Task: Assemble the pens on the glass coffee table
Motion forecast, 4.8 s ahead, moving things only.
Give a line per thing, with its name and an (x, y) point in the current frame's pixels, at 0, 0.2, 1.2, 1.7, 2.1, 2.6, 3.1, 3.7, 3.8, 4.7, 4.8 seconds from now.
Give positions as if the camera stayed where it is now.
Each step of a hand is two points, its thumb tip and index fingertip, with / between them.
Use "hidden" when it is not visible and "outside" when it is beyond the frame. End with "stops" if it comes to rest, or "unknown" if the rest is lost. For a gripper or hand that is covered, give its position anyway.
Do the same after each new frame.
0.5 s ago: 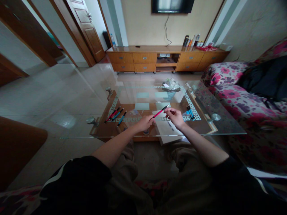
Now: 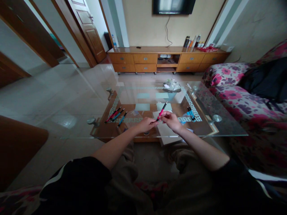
red pen with black grip: (161, 112) (172, 108) (193, 113) stops
red pen with black grip: (112, 116) (112, 116) (112, 116) (112, 116) (112, 116) hidden hidden (115, 113) (115, 112) (157, 119) (156, 120)
left hand: (159, 124)/(157, 127) (157, 125)/(157, 127) (153, 123)/(152, 127) (148, 118)/(149, 120) (133, 110)/(133, 108) (119, 115)/(116, 112) (119, 113)/(118, 113) (120, 113)/(118, 114) (120, 111)/(119, 112) (156, 121)/(157, 120) (156, 121)/(157, 121)
right hand: (160, 116)/(161, 116) (172, 111)/(172, 111) (197, 116)/(195, 115) unknown

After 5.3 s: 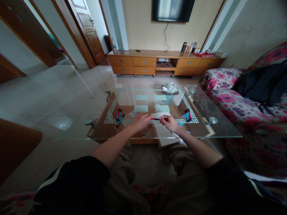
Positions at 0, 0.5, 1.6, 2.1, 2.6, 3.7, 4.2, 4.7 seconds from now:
right hand: (159, 118)/(160, 122) (158, 118)/(160, 126) (159, 117)/(160, 124) (158, 119)/(159, 122) (159, 118)/(160, 121) (172, 118)/(171, 118) (173, 118)/(170, 118) (171, 118)/(169, 116)

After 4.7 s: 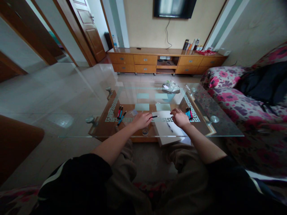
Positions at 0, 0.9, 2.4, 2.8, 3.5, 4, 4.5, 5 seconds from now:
black pen grip sleeve: (155, 116) (158, 119) (160, 120) (160, 120) (160, 120) (161, 119) (164, 114) (176, 114)
left hand: (152, 119)/(151, 118) (154, 121)/(153, 120) (156, 123)/(154, 123) (156, 123)/(154, 123) (156, 123)/(155, 123) (154, 121)/(152, 122) (152, 120)/(150, 120) (152, 120)/(150, 120)
right hand: (173, 116)/(170, 115) (161, 118)/(162, 122) (159, 121)/(160, 123) (159, 121)/(160, 122) (159, 121)/(159, 121) (162, 120)/(163, 119) (165, 115)/(165, 113) (177, 114)/(176, 111)

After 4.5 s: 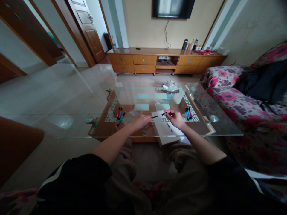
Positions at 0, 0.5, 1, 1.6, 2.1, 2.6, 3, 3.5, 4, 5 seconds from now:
black pen grip sleeve: (164, 114) (176, 113) stops
right hand: (165, 114)/(164, 113) (176, 113)/(176, 110) (176, 116)/(174, 113) (171, 112)/(170, 107) (157, 121)/(159, 125) (157, 122)/(159, 126) (158, 123)/(159, 123) (159, 120)/(159, 120) stops

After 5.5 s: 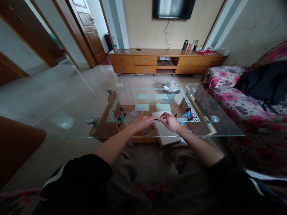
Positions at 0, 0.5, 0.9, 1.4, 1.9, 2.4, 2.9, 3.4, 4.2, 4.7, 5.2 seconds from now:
black pen front section: (157, 119) (157, 118) (164, 113) (172, 113) (172, 115) (172, 115) hidden hidden hidden hidden hidden
right hand: (159, 119)/(160, 121) (159, 118)/(160, 118) (166, 113)/(167, 109) (172, 113)/(171, 112) (172, 116)/(170, 114) (170, 114)/(171, 111) (166, 114)/(165, 113) (162, 118)/(162, 118) (167, 114)/(167, 116) (168, 119)/(169, 118) (168, 117)/(168, 114)

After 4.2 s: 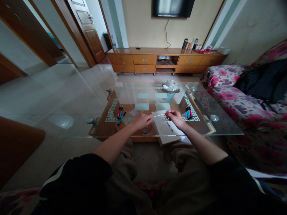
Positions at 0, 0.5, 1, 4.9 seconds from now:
right hand: (166, 113)/(166, 115) (168, 118)/(169, 117) (168, 116)/(167, 113) (163, 117)/(164, 105)

